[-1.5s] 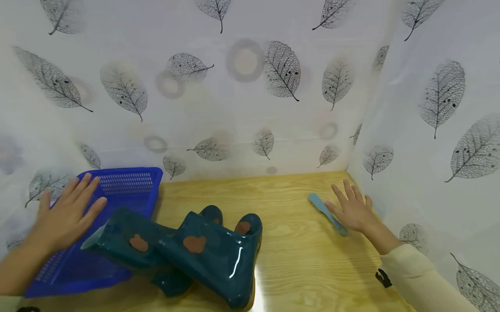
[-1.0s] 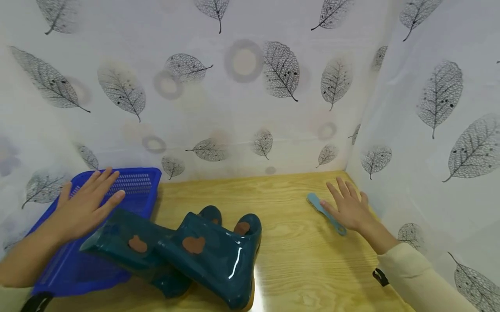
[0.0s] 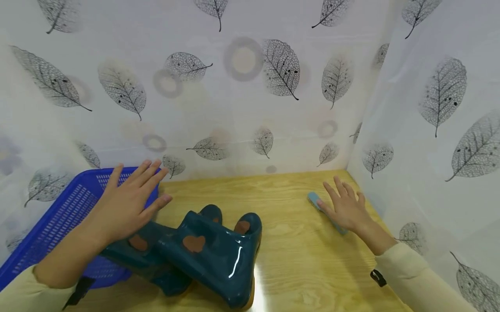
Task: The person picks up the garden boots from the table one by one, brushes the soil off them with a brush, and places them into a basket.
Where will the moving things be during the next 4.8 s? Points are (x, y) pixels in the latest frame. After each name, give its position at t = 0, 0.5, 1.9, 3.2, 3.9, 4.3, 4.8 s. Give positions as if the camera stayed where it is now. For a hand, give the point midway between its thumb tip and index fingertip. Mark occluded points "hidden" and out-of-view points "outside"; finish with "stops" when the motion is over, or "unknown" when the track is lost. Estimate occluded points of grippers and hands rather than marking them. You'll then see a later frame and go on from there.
light blue scrub brush: (323, 209) (323, 209) hidden (273, 228) stops
left hand: (167, 182) (198, 195) (246, 242) (245, 242) unknown

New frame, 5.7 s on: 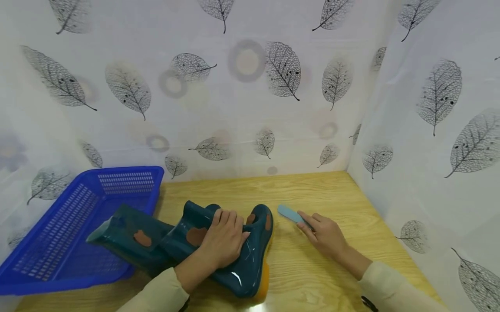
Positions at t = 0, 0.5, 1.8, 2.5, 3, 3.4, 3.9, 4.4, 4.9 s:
light blue scrub brush: (298, 218) (285, 217) (285, 212) (282, 224) (282, 216) (281, 229) (281, 224) (286, 212) (280, 220)
left hand: (243, 232) (253, 241) (248, 244) stops
right hand: (298, 220) (285, 219) (285, 215) (282, 225) (283, 217) (281, 231) (281, 225) (287, 214) (281, 222)

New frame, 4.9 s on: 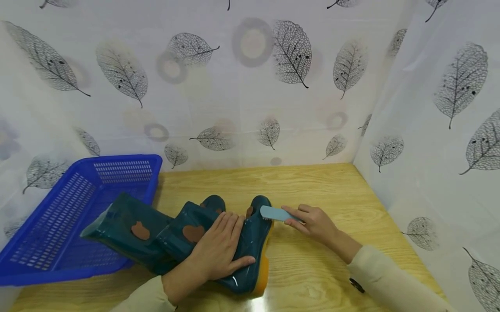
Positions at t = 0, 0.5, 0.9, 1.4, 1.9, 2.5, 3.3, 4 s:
dark teal rubber boot: (223, 245) (223, 245) (222, 246) (223, 245) (223, 245) (226, 245) (226, 245) (233, 244)
light blue scrub brush: (284, 216) (274, 212) (287, 209) (284, 212) (286, 211) (282, 214) (280, 220) (290, 222)

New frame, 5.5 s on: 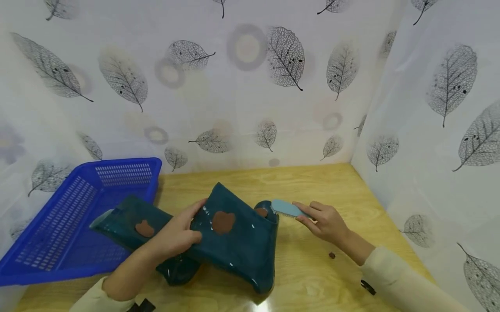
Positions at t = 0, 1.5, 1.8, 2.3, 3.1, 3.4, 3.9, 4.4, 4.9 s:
light blue scrub brush: (295, 211) (245, 224) (257, 217) (235, 233) (250, 220) (241, 233) (251, 216) (257, 217) (236, 229)
right hand: (296, 212) (246, 224) (256, 218) (235, 232) (250, 221) (244, 230) (249, 217) (253, 218) (238, 226)

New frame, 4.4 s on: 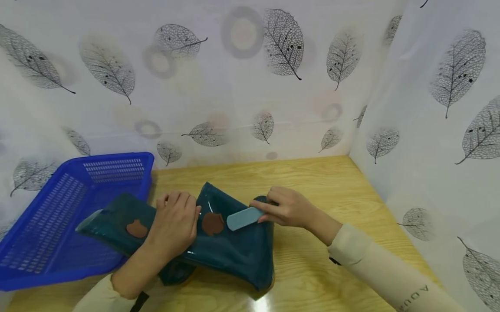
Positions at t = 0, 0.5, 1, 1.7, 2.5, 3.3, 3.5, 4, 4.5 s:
light blue scrub brush: (255, 215) (233, 228) (239, 215) (241, 216) (245, 216) (225, 225) (245, 215) (237, 221) (265, 208)
right hand: (251, 216) (235, 225) (239, 215) (241, 217) (242, 217) (226, 222) (243, 215) (238, 220) (264, 208)

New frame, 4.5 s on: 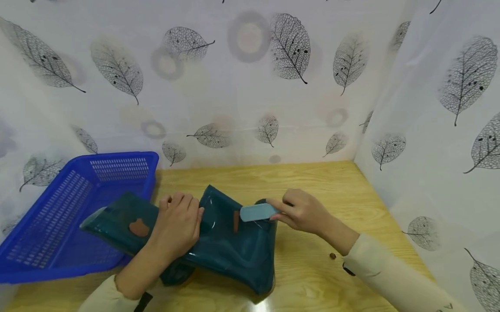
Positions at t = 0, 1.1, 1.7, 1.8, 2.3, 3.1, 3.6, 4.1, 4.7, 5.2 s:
dark teal rubber boot: (231, 242) (235, 239) (250, 225) (251, 221) (249, 227) (240, 233) (238, 229) (233, 229) stops
light blue scrub brush: (267, 211) (279, 197) (299, 181) (301, 182) (296, 196) (296, 205) (284, 205) (272, 204) (281, 203) (301, 201)
left hand: (199, 212) (207, 214) (239, 190) (242, 188) (231, 228) (217, 244) (216, 240) (213, 239) (211, 234) (211, 231)
right hand: (266, 211) (279, 200) (299, 184) (301, 185) (297, 197) (298, 208) (286, 207) (273, 207) (284, 205) (302, 203)

